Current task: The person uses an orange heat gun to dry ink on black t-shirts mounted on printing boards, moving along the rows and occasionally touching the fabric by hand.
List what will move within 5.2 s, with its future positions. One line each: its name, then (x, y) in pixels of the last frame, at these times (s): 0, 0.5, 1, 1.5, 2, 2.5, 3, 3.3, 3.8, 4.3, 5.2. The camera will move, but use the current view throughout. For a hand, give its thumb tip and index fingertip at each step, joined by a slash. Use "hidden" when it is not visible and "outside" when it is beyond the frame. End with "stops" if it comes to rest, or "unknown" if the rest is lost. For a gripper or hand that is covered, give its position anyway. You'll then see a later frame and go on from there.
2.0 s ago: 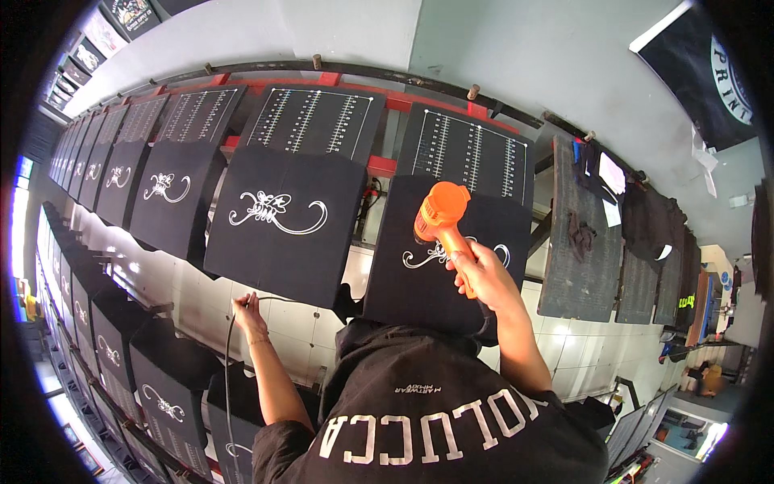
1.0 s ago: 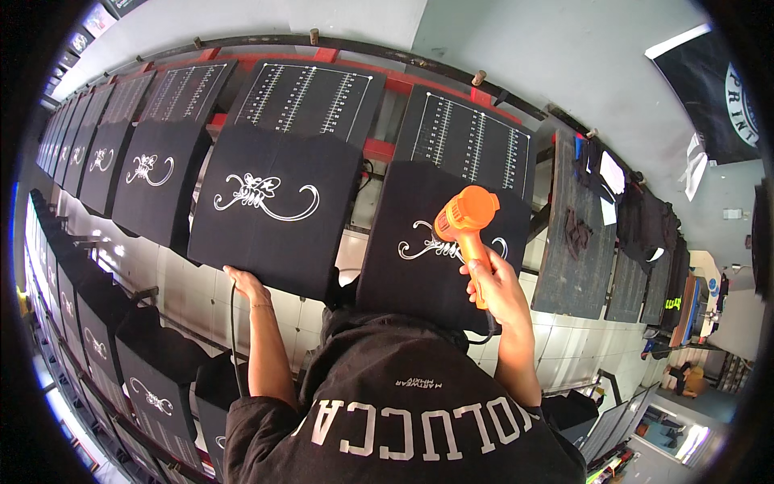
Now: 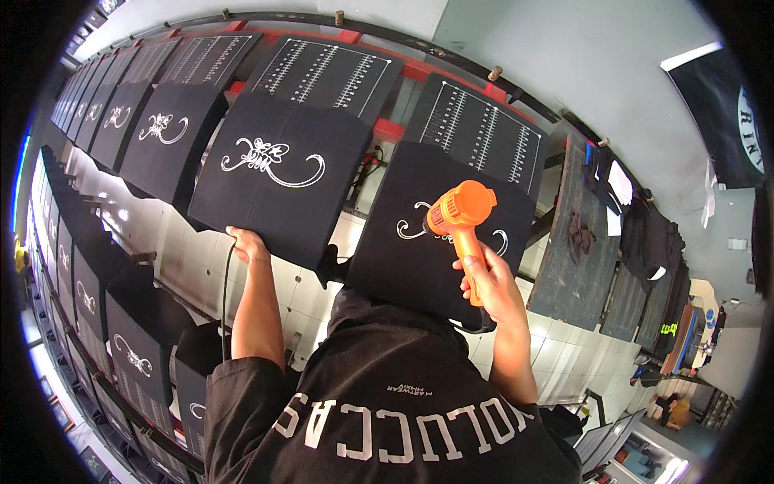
orange heat gun: (462, 220) (443, 229) (430, 209) (433, 214) (450, 226) (474, 228) (480, 201) (489, 210) (500, 213) (507, 219) (504, 230)
right hand: (469, 258)/(464, 241) (452, 267)/(447, 250) (438, 250)/(434, 234) (441, 254)/(437, 239) (459, 266)/(455, 247) (478, 267)/(475, 248) (479, 234)/(474, 223) (486, 243)/(482, 232) (496, 245)/(492, 235) (503, 248)/(500, 240) (498, 263)/(496, 251)

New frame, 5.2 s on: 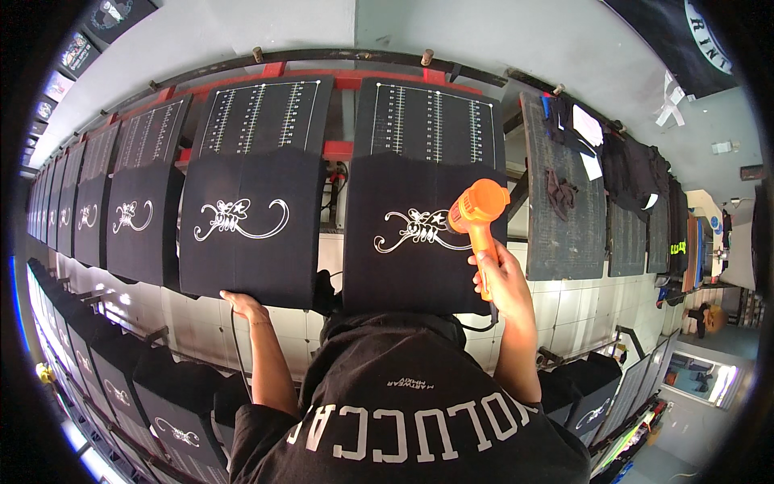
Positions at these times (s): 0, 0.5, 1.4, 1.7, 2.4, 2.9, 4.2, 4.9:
orange heat gun: (478, 218) (447, 226) (471, 231) (479, 237) (506, 240) (524, 233) (511, 206) (522, 226)
left hand: (220, 290)/(236, 283) (219, 289)/(238, 284) (241, 290)/(257, 283) (244, 287)/(257, 286) outside/(299, 452) (418, 216)/(427, 210) (412, 244)/(405, 212) (412, 242)/(415, 211)
right hand: (480, 253)/(476, 240) (458, 263)/(451, 249) (479, 268)/(473, 253) (488, 272)/(481, 258) (515, 275)/(506, 263) (531, 266)/(521, 256) (512, 238)/(505, 230) (521, 255)/(515, 246)

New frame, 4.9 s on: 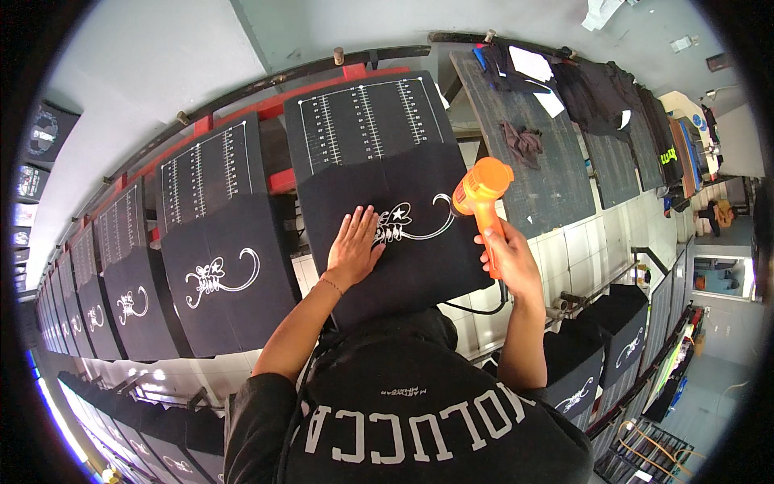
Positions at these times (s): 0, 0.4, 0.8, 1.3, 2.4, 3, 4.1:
orange heat gun: (481, 197) (473, 220) (443, 228) (418, 224) (216, 250) (215, 254) (234, 261)
left hand: (382, 244)/(374, 213) (383, 271)/(373, 239) (371, 286)/(353, 259) (371, 293)/(353, 267) (202, 324)/(209, 322) (171, 330)/(175, 335) (175, 327)/(178, 333)
right hand: (488, 229)/(482, 218) (481, 256)/(475, 244) (457, 264)/(449, 250) (439, 259)/(430, 244) (222, 288)/(231, 277) (220, 291)/(231, 278) (238, 299)/(248, 280)

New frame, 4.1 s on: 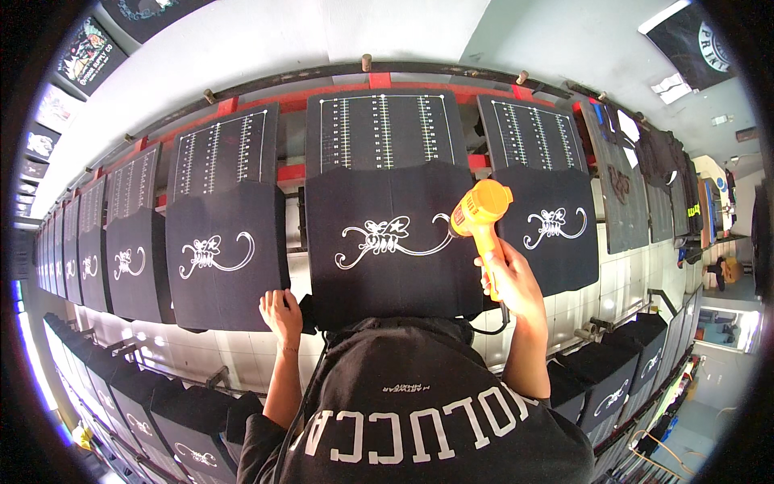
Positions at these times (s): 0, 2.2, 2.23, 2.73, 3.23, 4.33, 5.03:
orange heat gun: (481, 218) (410, 238) (409, 237) (417, 218) (424, 210) (399, 212) (404, 214)
left hand: (286, 291)/(286, 299) (206, 308)/(208, 311) (203, 309)/(205, 312) (193, 308)/(198, 315) (193, 308)/(197, 315) (196, 308)/(199, 314) (213, 304)/(200, 308)
right hand: (487, 254)/(483, 240) (420, 277)/(418, 264) (420, 275)/(418, 262) (423, 256)/(423, 242) (429, 247)/(429, 237) (410, 250)/(407, 237) (413, 252)/(410, 239)

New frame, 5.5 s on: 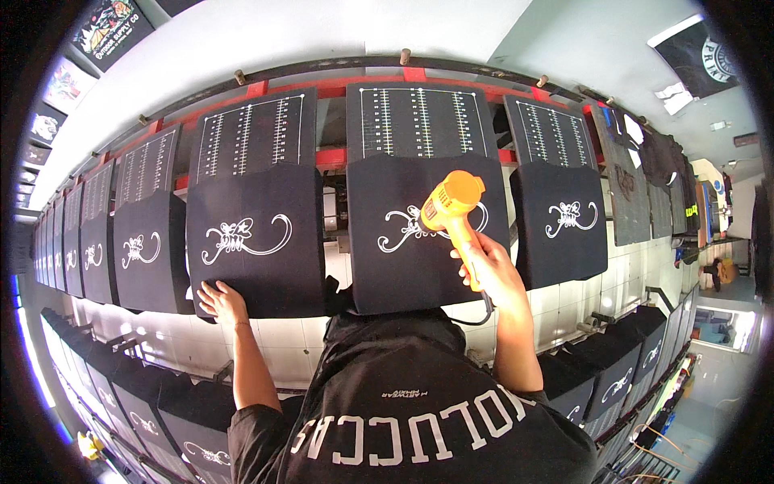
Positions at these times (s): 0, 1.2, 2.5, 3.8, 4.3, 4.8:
orange heat gun: (452, 211) (438, 212) (426, 203) (430, 220) (419, 235) (402, 238)
left hand: (218, 282)/(201, 283) (211, 279)/(197, 280) (212, 279)/(197, 280) (211, 278)/(194, 280) (197, 267)/(199, 284) (196, 264)/(200, 280)
right hand: (468, 243)/(460, 233) (451, 247)/(447, 234) (440, 239)/(436, 225) (443, 256)/(440, 243) (430, 274)/(427, 259) (414, 276)/(410, 263)

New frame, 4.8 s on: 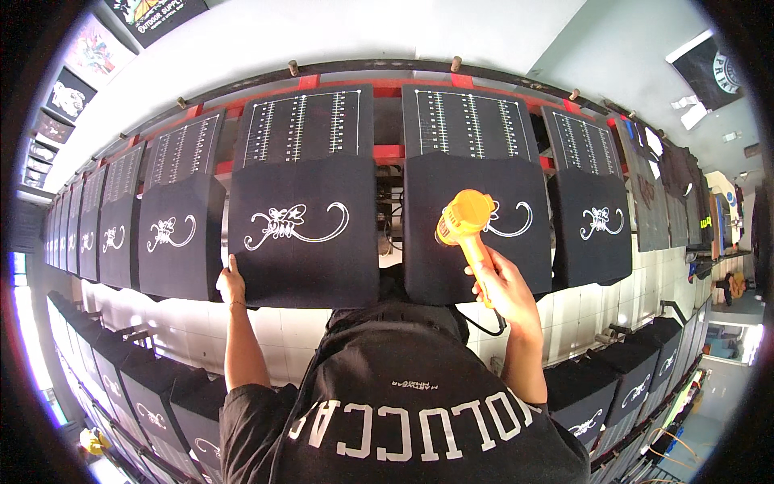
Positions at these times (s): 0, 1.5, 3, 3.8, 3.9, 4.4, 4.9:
orange heat gun: (467, 227) (327, 179) (335, 188) (335, 212) (333, 215) (312, 224) (290, 223)
left hand: (231, 254)/(232, 272) (127, 402)/(133, 393) (111, 355)/(128, 353) (197, 286)/(189, 294) (199, 286)/(190, 295) (197, 280)/(189, 292) (190, 279)/(187, 292)
right hand: (480, 262)/(472, 252) (326, 234)/(333, 236) (330, 236)/(338, 243) (331, 262)/(341, 269) (329, 266)/(339, 273) (312, 274)/(321, 279) (289, 273)/(301, 276)

